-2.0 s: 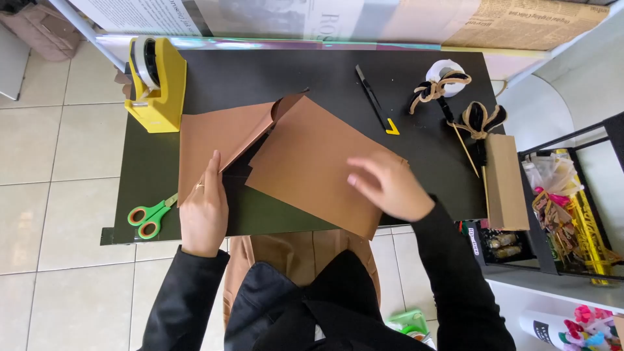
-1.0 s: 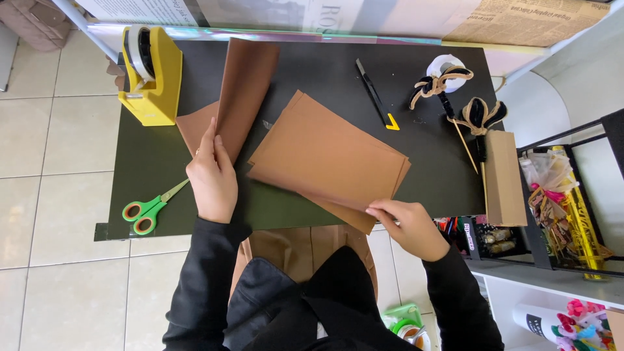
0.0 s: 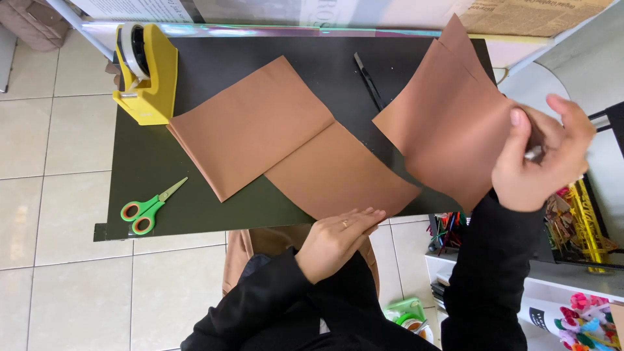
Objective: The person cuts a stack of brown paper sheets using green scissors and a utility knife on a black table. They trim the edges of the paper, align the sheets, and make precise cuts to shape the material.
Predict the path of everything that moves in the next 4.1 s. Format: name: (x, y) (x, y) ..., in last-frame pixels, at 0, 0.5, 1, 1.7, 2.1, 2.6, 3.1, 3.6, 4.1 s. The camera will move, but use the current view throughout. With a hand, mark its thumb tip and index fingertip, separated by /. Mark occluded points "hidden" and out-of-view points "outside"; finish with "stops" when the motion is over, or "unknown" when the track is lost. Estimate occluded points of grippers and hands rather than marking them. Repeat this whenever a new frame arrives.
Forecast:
green-handled scissors: (152, 206) (152, 206) (152, 206) (135, 207) (191, 212) (301, 217) (386, 188) (378, 186) (366, 199)
pair of brown paper sheets: (449, 122) (313, 125) (302, 122) stops
single brown paper sheet: (341, 177) (101, 134) (287, 153) (268, 178) (268, 178) (268, 178) (279, 180) (316, 211) (304, 228)
left hand: (369, 229)/(380, 214) outside (313, 237)/(322, 230) (139, 217)/(129, 210) (196, 213)/(193, 206) (305, 223)/(301, 211) (260, 140)/(225, 109) (316, 155)/(323, 163) (333, 167)/(334, 176)
right hand: (524, 109)/(553, 102) (309, 184)/(304, 178) (373, 197)/(363, 173) (365, 205)/(368, 195) (330, 240)/(322, 238) (314, 225)/(317, 218) (369, 205)/(380, 197) (371, 210)/(379, 184) (359, 232)/(365, 207)

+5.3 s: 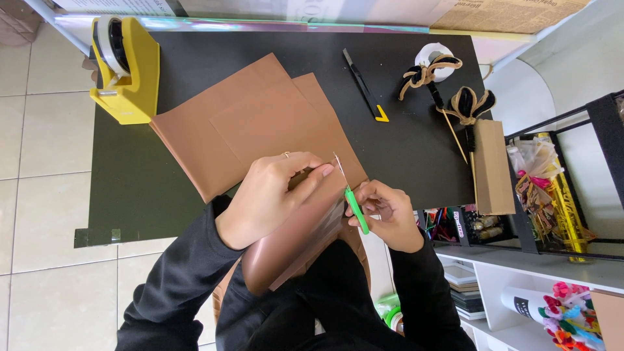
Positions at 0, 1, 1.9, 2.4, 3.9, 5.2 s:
green-handled scissors: (351, 197) (411, 146) (415, 143) stops
folded brown paper: (210, 119) (210, 119) (210, 119) (210, 119) (236, 118) (264, 130)
pair of brown paper sheets: (286, 132) (286, 132) (296, 147) (294, 147) (449, 100) (345, 173)
single brown paper sheet: (297, 232) (242, 212) (503, 152) (515, 174) (389, 144) (342, 145)
left hand: (322, 171)/(323, 177) (205, 140)/(208, 135) (310, 223)/(311, 194) (299, 222)/(309, 198) (255, 165)/(265, 140) (303, 156)/(299, 129)
right hand: (343, 222)/(354, 208) (418, 163)/(425, 152) (509, 179)/(530, 159) (509, 181)/(503, 181) (447, 153)/(456, 135) (309, 106)/(311, 111)

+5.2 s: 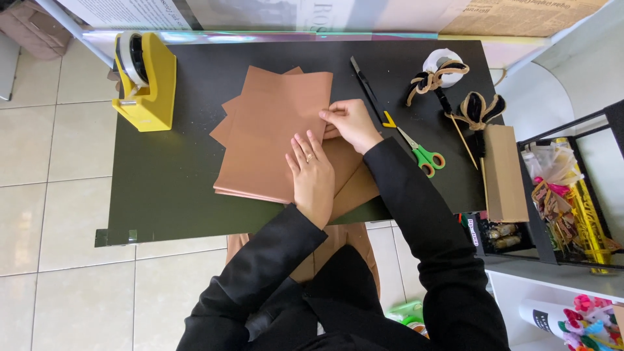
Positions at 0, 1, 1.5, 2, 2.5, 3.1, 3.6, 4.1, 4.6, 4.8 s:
black and yellow utility knife: (371, 93) (371, 93) (371, 93) (371, 93) (378, 84) (382, 210) (373, 209) (368, 207) stops
folded brown paper: (273, 135) (271, 138) (278, 147) (274, 144) (273, 138) stops
left hand: (312, 160)/(308, 134) (317, 152)/(320, 147) (313, 119)/(295, 80) (326, 150)/(316, 111) (330, 170)/(334, 147) (314, 192)/(340, 146) (316, 190)/(339, 149) (317, 187)/(338, 153) (343, 185)/(326, 124) (344, 179)/(325, 123)
right hand: (319, 112)/(320, 117) (321, 120)/(316, 118) (328, 219)/(331, 189) (364, 133)/(360, 123) (383, 100)/(389, 88) (388, 224)/(387, 208) (382, 224)/(380, 210) (376, 222)/(375, 208) (370, 223)/(366, 209) (372, 226)/(365, 212)

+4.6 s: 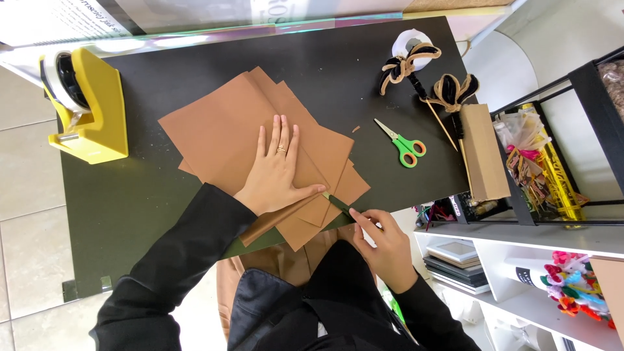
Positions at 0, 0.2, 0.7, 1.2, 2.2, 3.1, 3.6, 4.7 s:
black and yellow utility knife: (351, 213) (354, 211) (355, 211) (356, 209) (356, 207) (362, 205) (365, 200) (365, 199)
right hand: (359, 225)/(353, 212) (362, 227)/(353, 214) (358, 222)/(351, 210) (363, 220)/(351, 207) (366, 218)/(351, 206) (371, 212)/(356, 201) (368, 204)/(362, 199) (371, 204)/(354, 192)

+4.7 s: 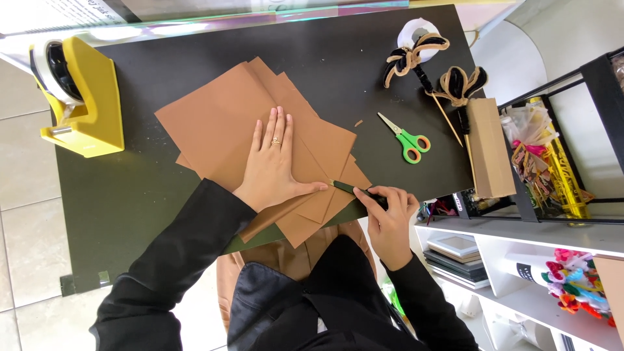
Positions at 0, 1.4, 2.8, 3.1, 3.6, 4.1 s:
black and yellow utility knife: (367, 196) (359, 185) (348, 164) (344, 155) (342, 151) (335, 137)
left hand: (329, 189)/(292, 117) (328, 191)/(290, 118) (319, 173)/(271, 98) (318, 171)/(271, 97) (302, 155)/(264, 88) (305, 154)/(259, 84)
right hand: (373, 201)/(356, 189) (368, 193)/(351, 182) (352, 170)/(335, 159) (342, 160)/(333, 149) (337, 155)/(329, 152) (336, 143)/(323, 138)

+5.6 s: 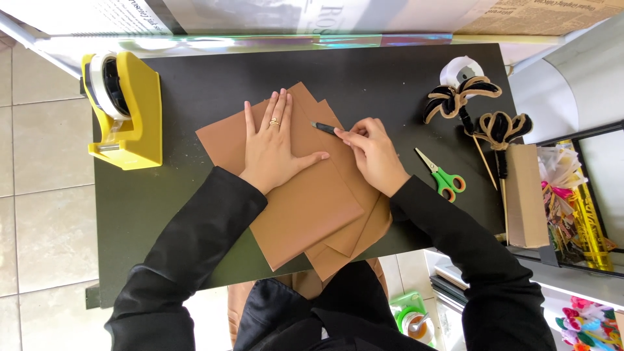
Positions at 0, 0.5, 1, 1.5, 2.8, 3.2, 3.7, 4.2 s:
black and yellow utility knife: (349, 137) (340, 123) (336, 110) (406, 141) (405, 213) (388, 186) (371, 164) (351, 133)
left hand: (330, 155)/(292, 97) (330, 155)/(290, 96) (330, 154)/(290, 95) (318, 159)/(313, 147) (344, 189)/(344, 189) (341, 186)/(359, 184) (294, 122)/(294, 97) (302, 131)/(292, 96)
right hand: (349, 140)/(337, 134) (348, 128)/(336, 124) (346, 117)/(334, 112) (415, 156)/(409, 141) (422, 220)/(412, 208) (390, 190)/(386, 183) (376, 169)/(372, 159) (351, 137)/(349, 129)

